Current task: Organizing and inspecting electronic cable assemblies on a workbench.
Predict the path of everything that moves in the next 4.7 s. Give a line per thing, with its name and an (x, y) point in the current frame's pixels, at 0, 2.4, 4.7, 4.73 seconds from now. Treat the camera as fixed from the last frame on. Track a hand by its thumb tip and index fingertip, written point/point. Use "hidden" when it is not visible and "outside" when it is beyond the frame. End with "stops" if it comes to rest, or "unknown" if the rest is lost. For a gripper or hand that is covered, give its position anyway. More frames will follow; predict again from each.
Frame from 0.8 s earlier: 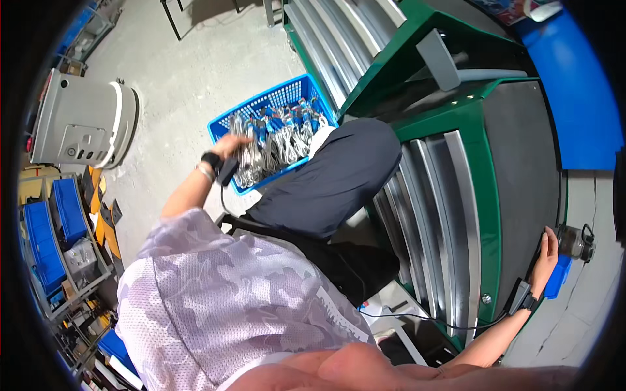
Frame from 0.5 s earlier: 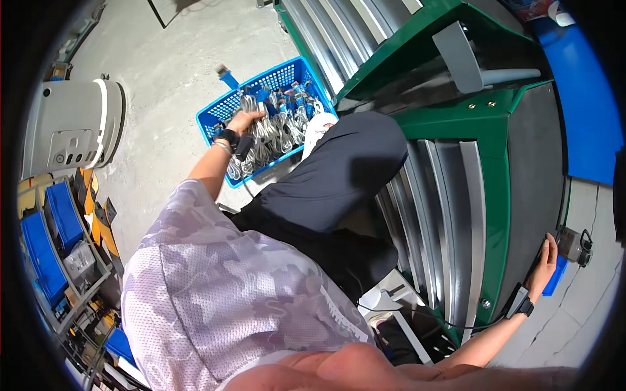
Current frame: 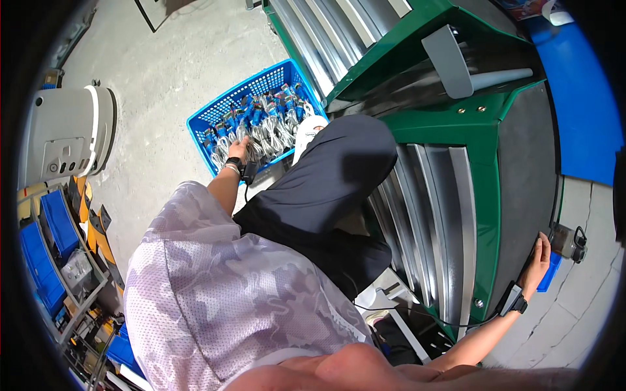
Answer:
left hand: (245, 138)/(242, 142) (517, 234)/(556, 209) (542, 215)/(540, 215) (543, 215)/(540, 215)
right hand: (540, 242)/(539, 234) (326, 280)/(332, 289) (526, 266)/(543, 252) (529, 266)/(544, 252)

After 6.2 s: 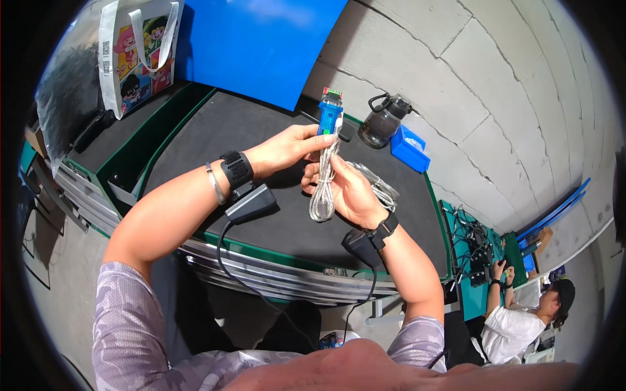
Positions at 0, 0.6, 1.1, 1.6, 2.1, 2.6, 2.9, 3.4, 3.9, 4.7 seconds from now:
coiled silver cable with blue serial plug: (326, 158) (332, 152) (353, 143) (333, 142) (317, 128) (331, 140) (331, 143) (325, 145) (331, 142) (324, 145)
small terminal adapter with red and green end: (333, 97) (375, 120) (384, 149) (361, 151) (386, 141) (364, 148) (361, 150) (356, 152) (360, 151) (361, 150)
left hand: (331, 138)/(336, 149) (335, 132)/(332, 154) (341, 161)/(341, 137) (328, 152)/(329, 133) (314, 139)/(310, 125) (325, 152)/(329, 130) (325, 153)/(330, 132) (327, 156)/(330, 134) (327, 156)/(325, 136) (315, 160)/(320, 133)
right hand: (336, 153)/(315, 156) (381, 138)/(360, 118) (361, 156)/(364, 129) (347, 159)/(357, 138) (369, 152)/(375, 129) (352, 160)/(359, 134) (351, 162)/(357, 137) (346, 162)/(355, 138) stops

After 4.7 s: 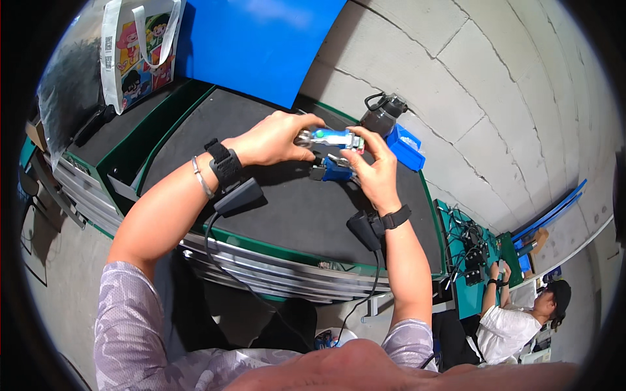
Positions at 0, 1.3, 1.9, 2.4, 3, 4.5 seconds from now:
coiled silver cable with blue serial plug: (321, 138) (274, 118) (262, 106) stops
coiled silver cable with blue serial plug: hidden (360, 155) (322, 163) (325, 125) (319, 134) (318, 140)
small terminal adapter with red and green end: (357, 144) (237, 104) (247, 99) stops
left hand: (312, 155)/(318, 128) (285, 107)/(285, 115) (343, 163)/(339, 172) (325, 142)/(320, 128) (323, 153)/(311, 147) (324, 161)/(319, 146)
right hand: (342, 153)/(351, 131) (359, 164)/(361, 150) (336, 151)/(331, 131) (372, 140)/(369, 117) (353, 158)/(358, 134) (357, 163)/(360, 137)

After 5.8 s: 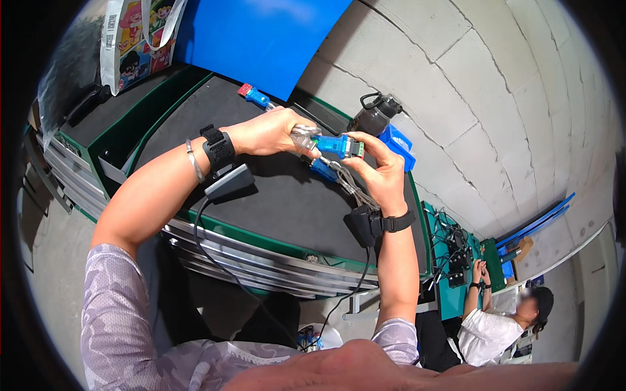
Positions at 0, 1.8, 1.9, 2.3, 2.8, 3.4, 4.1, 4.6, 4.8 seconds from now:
coiled silver cable with blue serial plug: (311, 140) (276, 57) (264, 65) (267, 110) (254, 107) stops
coiled silver cable with blue serial plug: (344, 180) (353, 159) (354, 153) (360, 158) (333, 156) (313, 130) (310, 119) stops
small black and green terminal adapter: hidden hidden hidden (396, 118) (385, 126) (373, 140) (399, 141) (375, 148) (373, 151)
left hand: (314, 158)/(309, 145) (289, 72)/(292, 75) (285, 76)/(286, 80) (275, 97)/(266, 116) (335, 162)/(330, 155) (333, 136)/(313, 140) (335, 127)/(324, 135) (336, 132)/(323, 139) (334, 136)/(320, 141)
right hand: (344, 161)/(350, 137) (337, 165)/(344, 146) (339, 158)/(348, 141) (389, 131)/(381, 123) (370, 142)/(365, 122) (369, 148)/(367, 126) (403, 153)/(393, 126) (369, 163)/(367, 133) (363, 165)/(367, 135)

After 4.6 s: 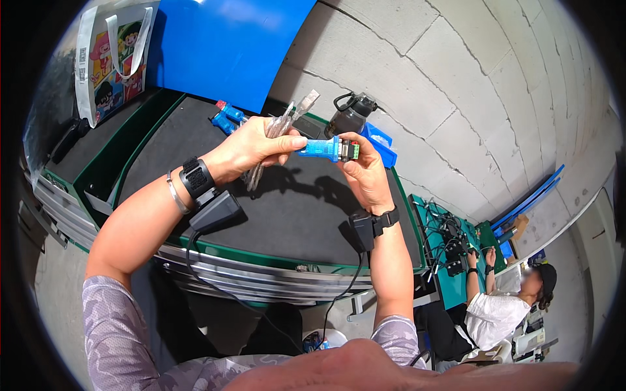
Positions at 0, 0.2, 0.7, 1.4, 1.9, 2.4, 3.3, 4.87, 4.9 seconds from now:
coiled silver cable with blue serial plug: (282, 135) (283, 135) (284, 136) (283, 136) (284, 138) (295, 159) (305, 178) (313, 124) (312, 125)
small black and green terminal adapter: (350, 151) (348, 154) (349, 154) (346, 155) (347, 146) (354, 137) (348, 140) (337, 83) (335, 83)
left hand: (307, 140)/(296, 148) (306, 144)/(293, 150) (306, 143)/(295, 151) (308, 149)/(294, 152) (308, 146)/(297, 150) (306, 153)/(306, 158) (287, 208)/(284, 200) (299, 159)/(302, 155) (301, 159)/(303, 155)
right hand: (345, 167)/(341, 136) (340, 169)/(340, 138) (340, 170)/(339, 139) (335, 169)/(337, 138) (340, 157)/(335, 132) (357, 140)/(345, 131) (351, 138)/(342, 137) (315, 126)/(305, 123) (315, 124)/(306, 121)

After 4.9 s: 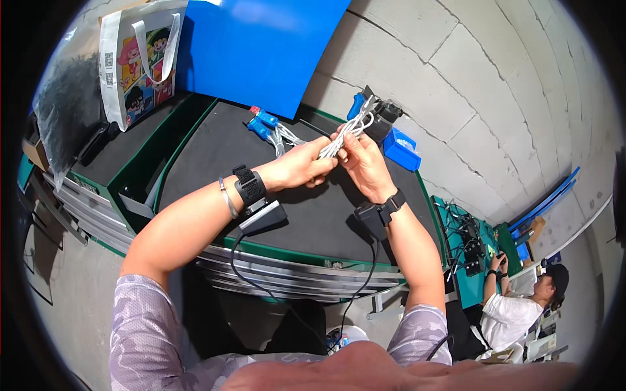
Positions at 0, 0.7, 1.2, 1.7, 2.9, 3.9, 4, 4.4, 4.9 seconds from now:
coiled silver cable with blue serial plug: (274, 140) (274, 140) (274, 140) (274, 140) (312, 127) (334, 154) (331, 156) (332, 151) (344, 153)
coiled silver cable with blue serial plug: (347, 132) (333, 151) (329, 150) (338, 147) (348, 153) (347, 147) (343, 150) (347, 148) (355, 148)
small black and green terminal adapter: (368, 93) (321, 103) (315, 106) (317, 102) (341, 103) (326, 103) (322, 104) (327, 102) (336, 103)
left hand: (337, 164)/(338, 159) (320, 114)/(315, 130) (313, 107)/(310, 132) (320, 126)/(321, 125) (313, 123)/(301, 133) (311, 103)/(307, 118) (311, 104)/(307, 119) (311, 102)/(307, 114) (318, 122)/(322, 103)
right hand: (350, 132)/(341, 128) (326, 152)/(325, 157) (321, 157)/(321, 160) (328, 151)/(329, 150) (347, 140)/(336, 143) (342, 148)/(330, 146) (338, 152)/(325, 150) (334, 153)/(329, 150) (338, 151)/(340, 154)

